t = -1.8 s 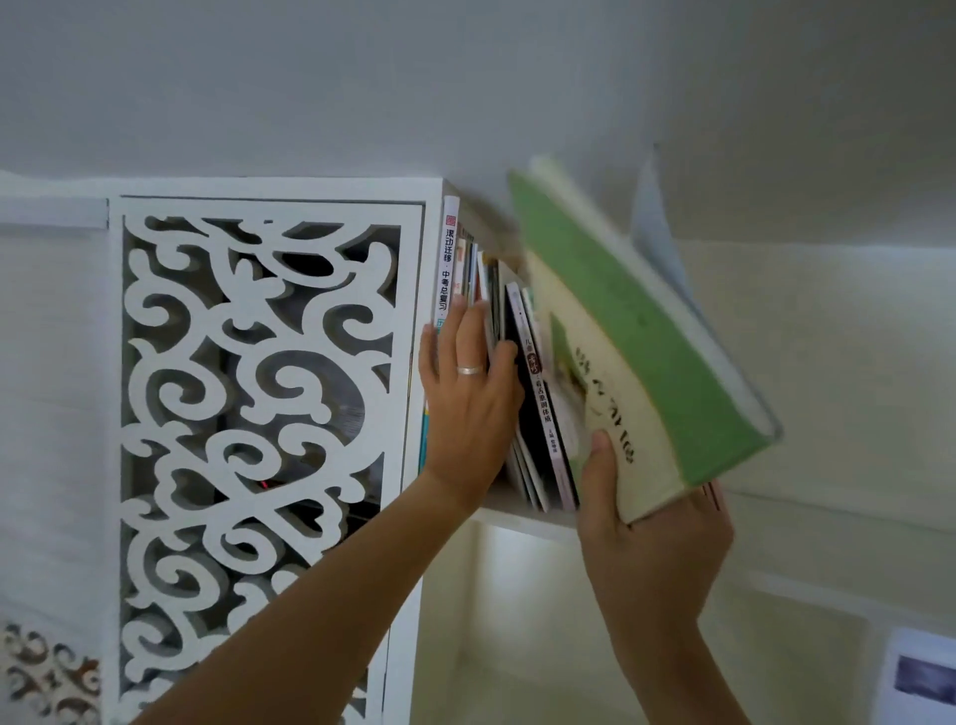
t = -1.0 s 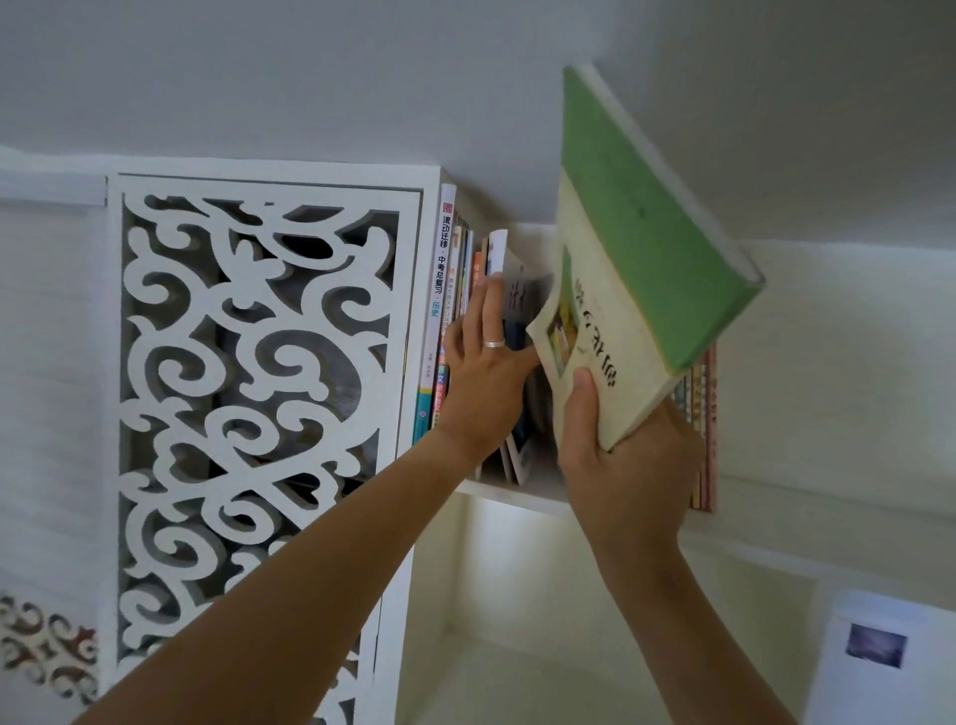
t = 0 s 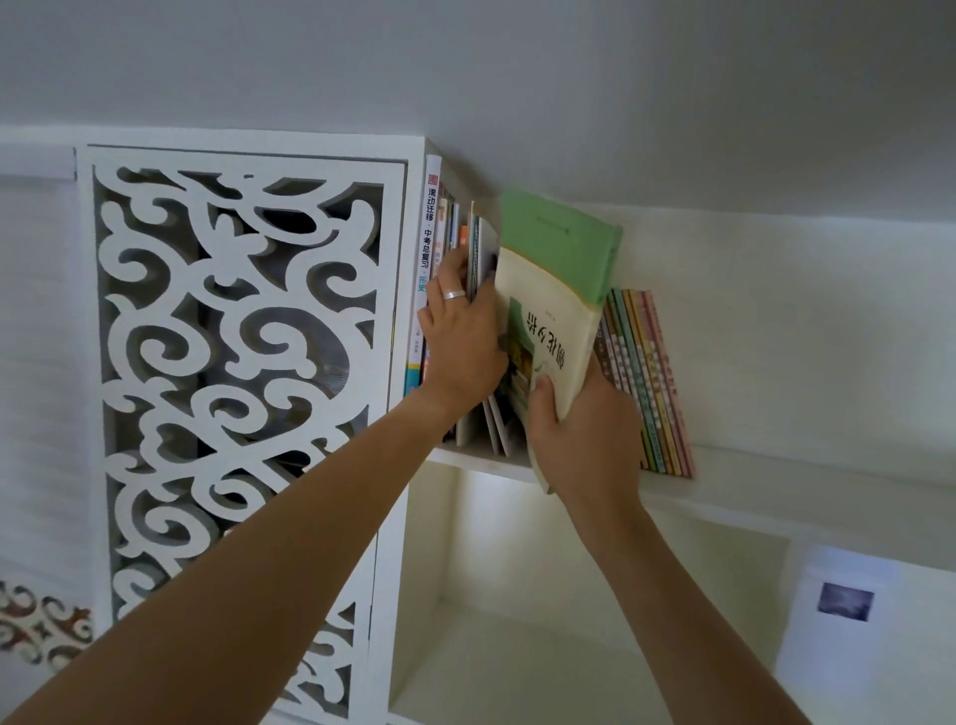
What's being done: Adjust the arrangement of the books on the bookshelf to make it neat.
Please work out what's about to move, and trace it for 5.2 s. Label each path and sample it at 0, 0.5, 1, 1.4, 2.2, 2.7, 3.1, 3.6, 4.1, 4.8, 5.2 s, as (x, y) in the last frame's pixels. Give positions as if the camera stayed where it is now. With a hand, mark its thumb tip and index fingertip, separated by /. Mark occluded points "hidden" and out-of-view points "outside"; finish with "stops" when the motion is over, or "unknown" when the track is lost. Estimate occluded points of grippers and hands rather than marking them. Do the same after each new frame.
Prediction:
green and cream book: (550, 306) (543, 297) (516, 295) (519, 294) (466, 274) stops
row of colorful paperbacks: (642, 381) (642, 381) (642, 381) (642, 381) (582, 350) (586, 355) (580, 355) (570, 345) (574, 355) (572, 354) (569, 341)
left hand: (485, 338)/(490, 279) (509, 306)/(484, 251) (486, 314)/(488, 283) (498, 309)/(477, 270) (510, 328)/(491, 280) (528, 369)/(492, 302) (531, 376)/(502, 307) (519, 369)/(495, 310) (553, 407)/(551, 341) (506, 401)/(492, 327) (502, 396)/(491, 324)
right hand: (538, 373)/(563, 349) (526, 384)/(544, 347) (507, 364)/(548, 343) (513, 370)/(533, 328) (575, 387)/(663, 343) (569, 386)/(656, 353) (552, 418)/(654, 351) (542, 429)/(637, 354) (544, 445)/(617, 369) (555, 438)/(618, 358) (500, 390)/(604, 328)

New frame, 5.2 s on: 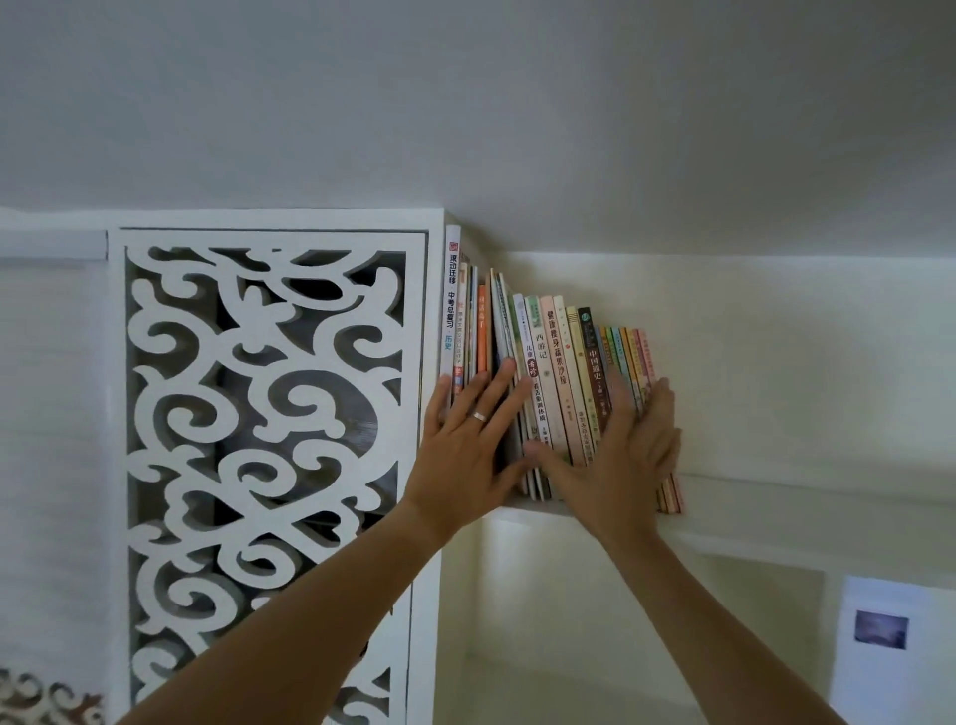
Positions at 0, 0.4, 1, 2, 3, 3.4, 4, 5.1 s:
orange book: (482, 336) (482, 336) (482, 336) (482, 336) (482, 336) (482, 336) (482, 336) (487, 472)
row of colorful paperbacks: (595, 392) (592, 391) (591, 395) (592, 406) (574, 395) stops
left hand: (531, 446)/(515, 378) (515, 437)/(526, 378) (497, 355)/(477, 274) (498, 357)/(473, 289) (485, 306)/(484, 266) (500, 314)/(490, 280) (500, 320)/(489, 272) (503, 328)/(502, 284)
right hand: (530, 441)/(623, 375) (522, 433)/(608, 372) (525, 434)/(608, 374) (625, 397)/(671, 379) (558, 464)/(596, 411) stops

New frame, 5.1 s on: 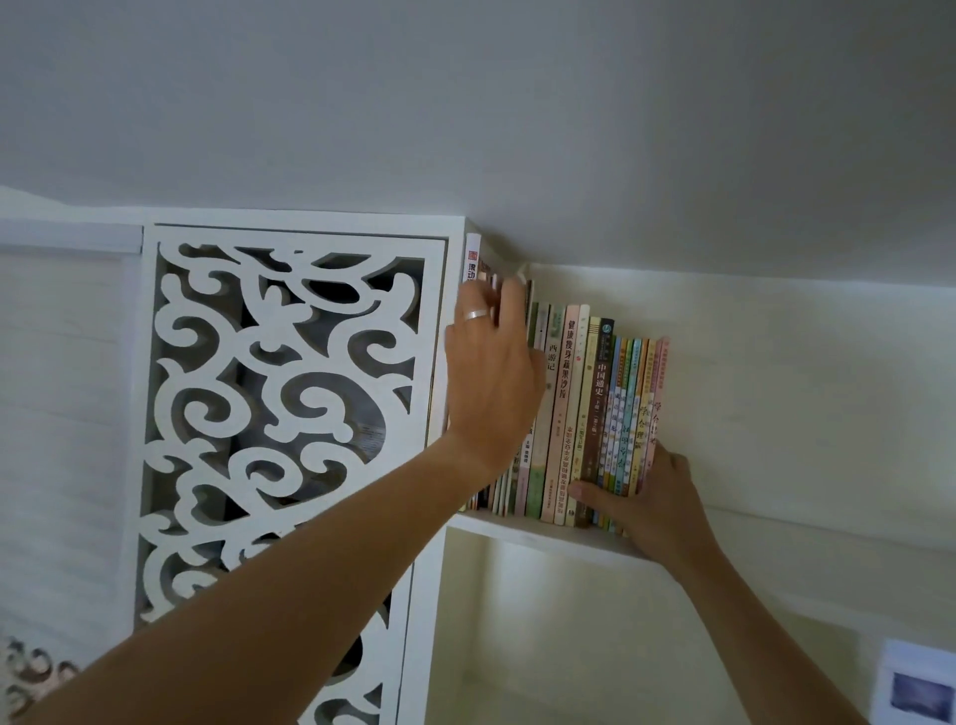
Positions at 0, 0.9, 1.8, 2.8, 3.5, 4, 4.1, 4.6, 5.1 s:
green and cream book: (533, 329) (533, 329) (533, 329) (533, 329) (533, 329) (533, 329) (533, 329) (530, 497) (544, 382)
orange book: (487, 493) (489, 351) (559, 393) (551, 383) (460, 361) (411, 352) (407, 355) (463, 353) (453, 323)
thin brown book: hidden (504, 350) (583, 405) (565, 391) (495, 374) (464, 377) (462, 379) (514, 357) (483, 337)
row of colorful paperbacks: (595, 419) (591, 415) (615, 413) (609, 413) (581, 408) (575, 405) (576, 406) (588, 402) (621, 407)
left hand: (517, 341)/(518, 295) (496, 386)/(477, 329) (563, 404)/(550, 378) (539, 392)/(525, 347) (475, 379)/(462, 333) (448, 368)/(430, 327) (444, 372)/(432, 329) (497, 370)/(483, 311) (466, 357)/(457, 305)
right hand: (570, 489)/(608, 436) (565, 488)/(661, 393) (589, 473)/(668, 397) (590, 445)/(641, 382) (514, 457)/(618, 383) (496, 446)/(617, 385) (496, 447)/(615, 388) (521, 433)/(613, 386) (541, 444)/(645, 386)

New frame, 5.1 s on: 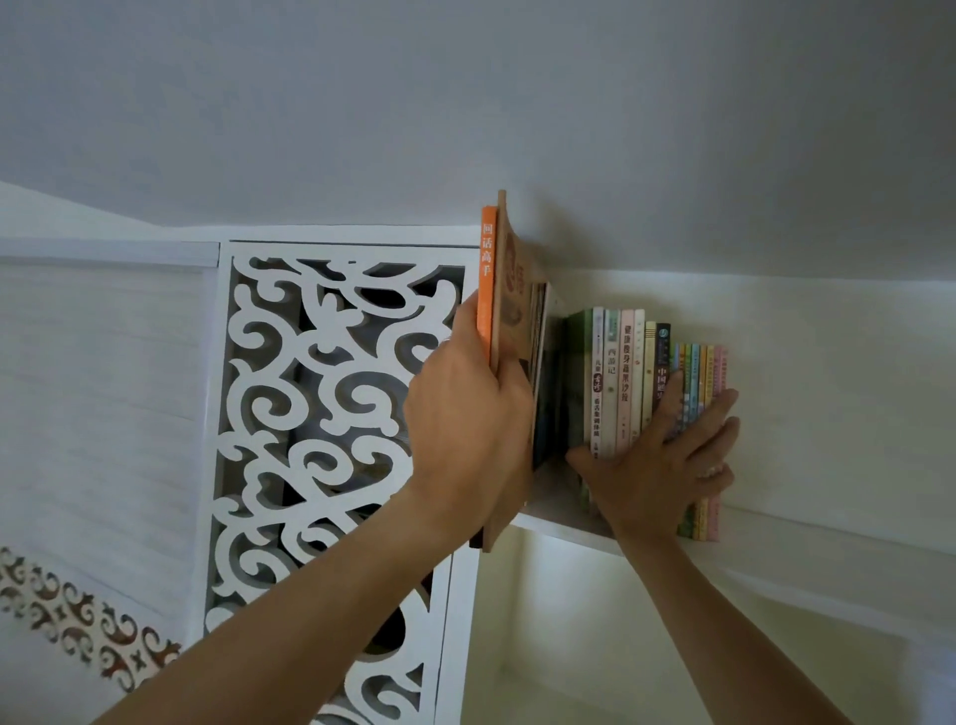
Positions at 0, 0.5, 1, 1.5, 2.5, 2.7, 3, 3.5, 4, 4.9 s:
orange book: (487, 321) (492, 330) (590, 353) (509, 367) (559, 349) (562, 359) (550, 352) (537, 366) (527, 351) (563, 383)
thin brown book: (515, 336) (533, 374) (624, 355) (541, 375) (569, 352) (573, 362) (568, 372) stops
row of colorful paperbacks: (654, 407) (670, 413) (680, 402) (675, 409) (668, 406) (658, 405) (637, 405) (639, 405) (636, 410) (649, 409)
left hand: (501, 355)/(493, 309) (498, 353)/(493, 317) (630, 397)/(603, 333) (529, 398)/(513, 357) (576, 403)/(543, 353) (562, 404)/(549, 389) (561, 405)/(540, 363) (551, 404)/(543, 400) (560, 397)/(529, 329) (541, 396)/(555, 392)
right hand: (574, 441)/(678, 387) (593, 448)/(695, 387) (618, 414)/(693, 390) (591, 449)/(700, 389) (589, 453)/(695, 389) (582, 452)/(689, 389) (574, 450)/(665, 384) (573, 438)/(668, 387) (573, 434)/(665, 387) (581, 437)/(677, 392)

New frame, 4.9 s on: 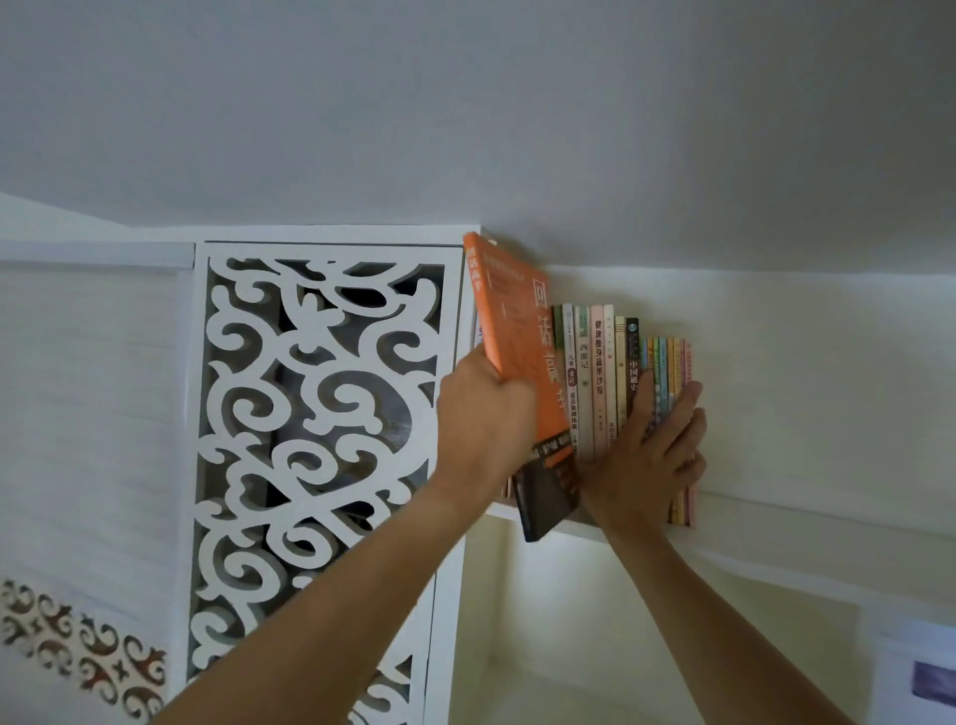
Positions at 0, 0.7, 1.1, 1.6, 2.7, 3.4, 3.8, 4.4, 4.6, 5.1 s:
orange book: (526, 374) (526, 369) (541, 338) (539, 331) (528, 337) stops
row of colorful paperbacks: (624, 401) (626, 401) (624, 401) (625, 397) (604, 406) (606, 402) (608, 409) stops
left hand: (520, 390)/(533, 386) (520, 356)/(521, 358) (529, 340)/(533, 348) (542, 394)/(522, 347) (550, 420)/(536, 370) (549, 434)/(509, 374) (565, 450)/(553, 391) (610, 382)/(588, 320) (604, 385)/(587, 327) (610, 425)/(581, 360)
right hand: (560, 430)/(651, 384) (557, 444)/(651, 383) (559, 441)/(651, 383) (558, 442)/(653, 384) (567, 484)/(670, 392) (565, 493)/(679, 395) (568, 486)/(671, 389) (590, 481)/(642, 406) (614, 479)/(656, 406) (624, 486)/(652, 406)

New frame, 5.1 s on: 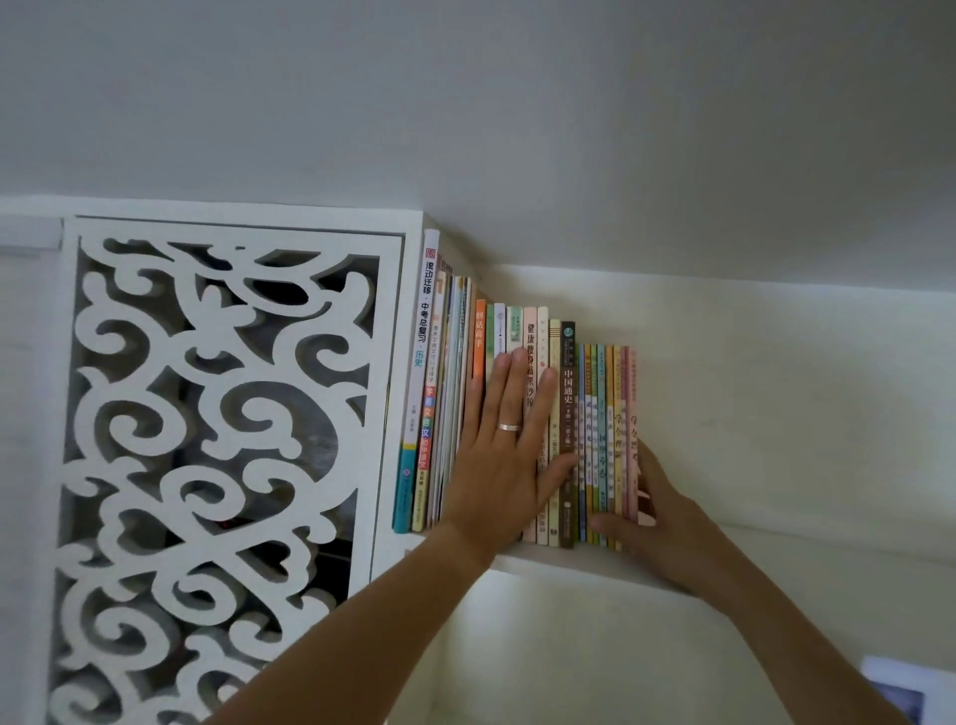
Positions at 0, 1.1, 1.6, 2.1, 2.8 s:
left hand: (570, 446)/(539, 372) (558, 468)/(504, 383) (559, 472)/(500, 385) (561, 473)/(502, 386) (539, 508)/(502, 418)
right hand: (586, 517)/(615, 423) (544, 547)/(603, 432) (542, 526)/(643, 412) (529, 520)/(626, 424) (542, 535)/(643, 445)

